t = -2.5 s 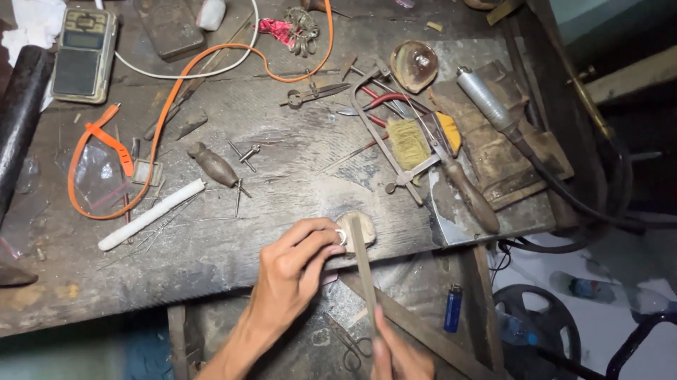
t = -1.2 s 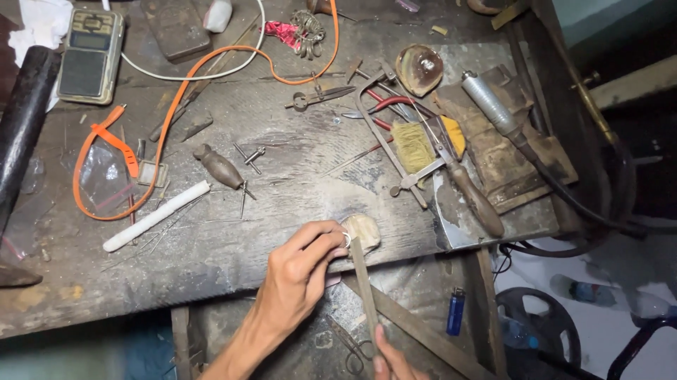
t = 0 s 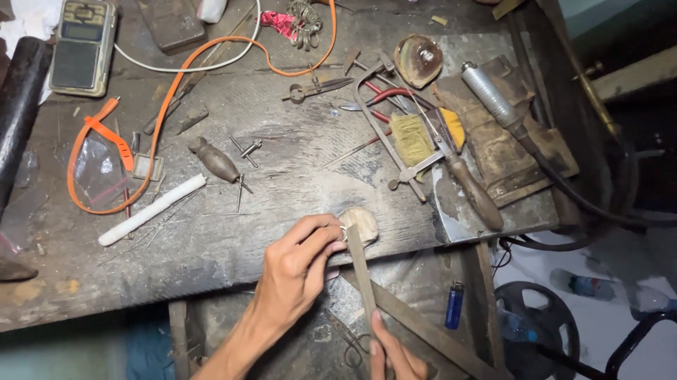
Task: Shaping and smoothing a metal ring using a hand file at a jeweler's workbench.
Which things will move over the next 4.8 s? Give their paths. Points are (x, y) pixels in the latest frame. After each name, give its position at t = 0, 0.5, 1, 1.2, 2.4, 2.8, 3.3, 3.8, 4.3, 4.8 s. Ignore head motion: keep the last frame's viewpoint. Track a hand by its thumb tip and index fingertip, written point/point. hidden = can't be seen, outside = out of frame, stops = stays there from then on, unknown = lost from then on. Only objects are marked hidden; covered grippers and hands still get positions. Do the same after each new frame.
flat metal hand file: (367, 294) (366, 283) (360, 239) (367, 296) (369, 288) (343, 207) (340, 194) (342, 207) (363, 262) (356, 242)
right hand: (375, 336)/(372, 312) (373, 328)/(374, 303) (366, 299)/(370, 267) (378, 344)/(373, 320) (376, 337)/(376, 309) (360, 274)/(360, 239) (355, 262)/(355, 230) (359, 275)/(358, 242) (370, 311)/(370, 284) unknown

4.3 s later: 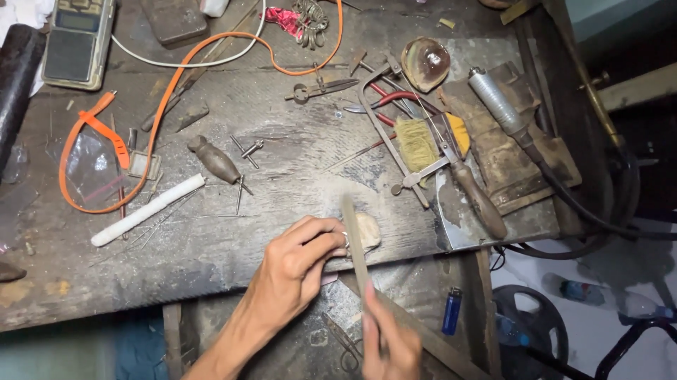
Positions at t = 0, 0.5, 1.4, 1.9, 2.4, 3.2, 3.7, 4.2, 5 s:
flat metal hand file: (361, 266) (354, 246) (341, 206) (341, 197) (353, 229) (369, 225) (367, 296) (370, 292) (354, 224)

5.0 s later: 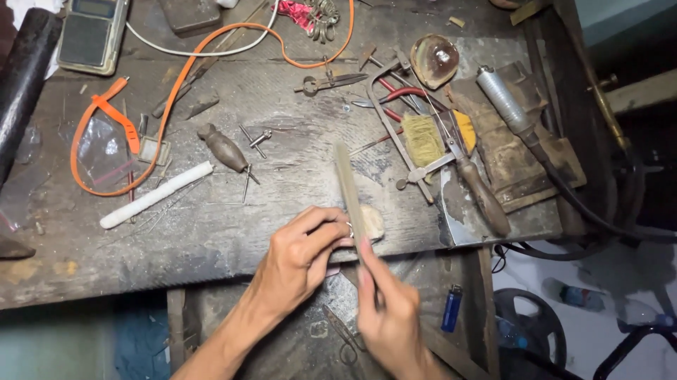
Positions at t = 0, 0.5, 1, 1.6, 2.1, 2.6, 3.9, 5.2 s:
flat metal hand file: (357, 216) (359, 249) (364, 264) (368, 280) (376, 300) (372, 290) hidden (373, 302)
right hand: (362, 280)/(365, 249) (362, 302)/(367, 274) unknown

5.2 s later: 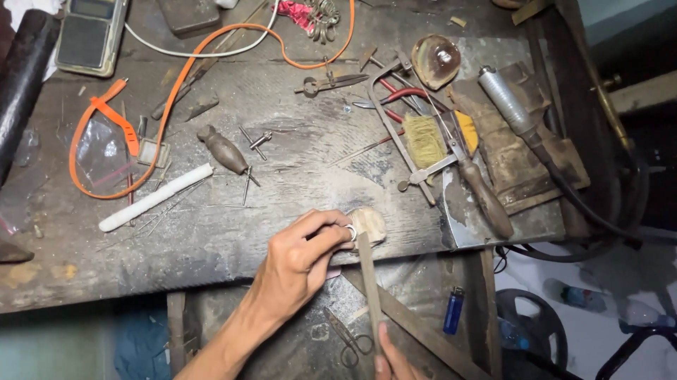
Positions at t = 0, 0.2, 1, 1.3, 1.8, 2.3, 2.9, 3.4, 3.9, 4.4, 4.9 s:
flat metal hand file: (374, 304) (362, 231) (395, 271) (393, 270) (395, 266) (409, 281) (403, 289) (403, 291) (403, 294) (387, 241) (394, 245)
small silver ring: (350, 232) (351, 235) (355, 240) (354, 241) (367, 250) (395, 242) (386, 242) (384, 243) (380, 244) stops
left hand: (343, 237)/(349, 233) (336, 239)/(350, 236) (364, 255)/(355, 232) (364, 254)/(354, 234) (369, 254)/(367, 244) (392, 246)/(391, 241) (387, 246)/(379, 246) (380, 248)/(380, 233) (378, 243)/(376, 239) (369, 244)/(373, 243) (376, 243)/(373, 243)
right hand: (380, 353)/(383, 322) (367, 294)/(372, 260) (399, 322)/(412, 292) (396, 319)/(408, 289) (401, 324)/(419, 291) (426, 338)/(421, 310) (417, 336)/(410, 316) (415, 345)/(408, 318) (413, 346)/(408, 319) (397, 297)/(397, 274) (401, 305)/(404, 283)

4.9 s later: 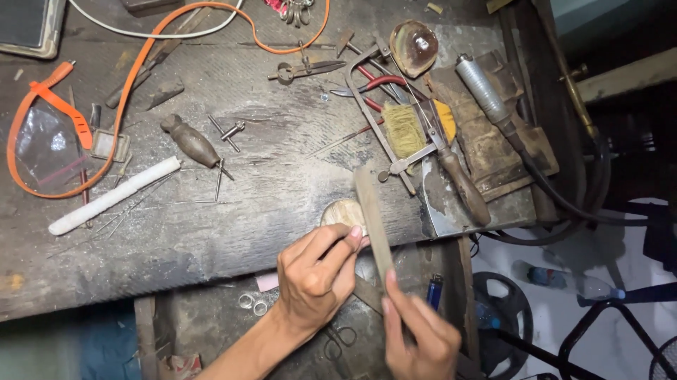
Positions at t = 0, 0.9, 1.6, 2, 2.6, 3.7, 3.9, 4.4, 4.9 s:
flat metal hand file: (378, 236) (362, 201) (386, 278) (373, 240) (366, 194) (360, 201) (370, 205) (383, 269) (366, 221)
right hand: (387, 296)/(389, 274) (372, 267)/(372, 239) (396, 328)/(392, 306) (384, 299)/(384, 273) (377, 264)/(377, 235) (373, 265)/(373, 237) (379, 272)/(381, 243) (395, 322)/(393, 300) (379, 284)/(377, 257)

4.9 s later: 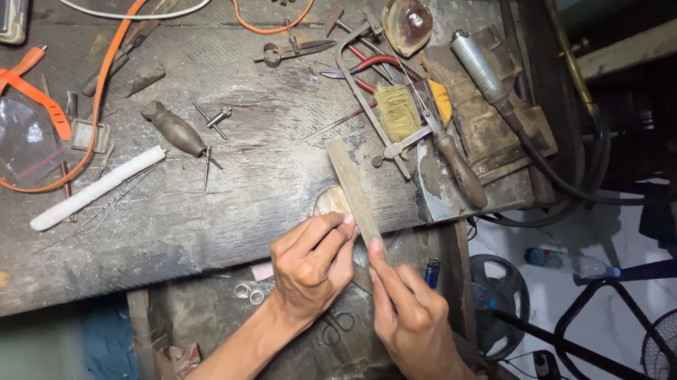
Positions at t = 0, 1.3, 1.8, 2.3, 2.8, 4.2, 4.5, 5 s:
flat metal hand file: (361, 208) (365, 217) (372, 201) (381, 260) (364, 220) (367, 230) (354, 184) (391, 252)
left hand: (349, 224)/(351, 230) (351, 224)/(350, 233) (360, 225)/(354, 230) (355, 224)/(351, 233) (352, 224)/(350, 231) (358, 226)/(354, 231) (358, 225)/(353, 230) (364, 221)/(354, 220)
right hand: (375, 272)/(372, 245) (377, 280)/(376, 253) (383, 272)/(385, 245) (397, 311)/(395, 289) (377, 281)/(377, 254) (383, 292)/(382, 263) (372, 254)/(371, 220) (407, 305)/(403, 285)

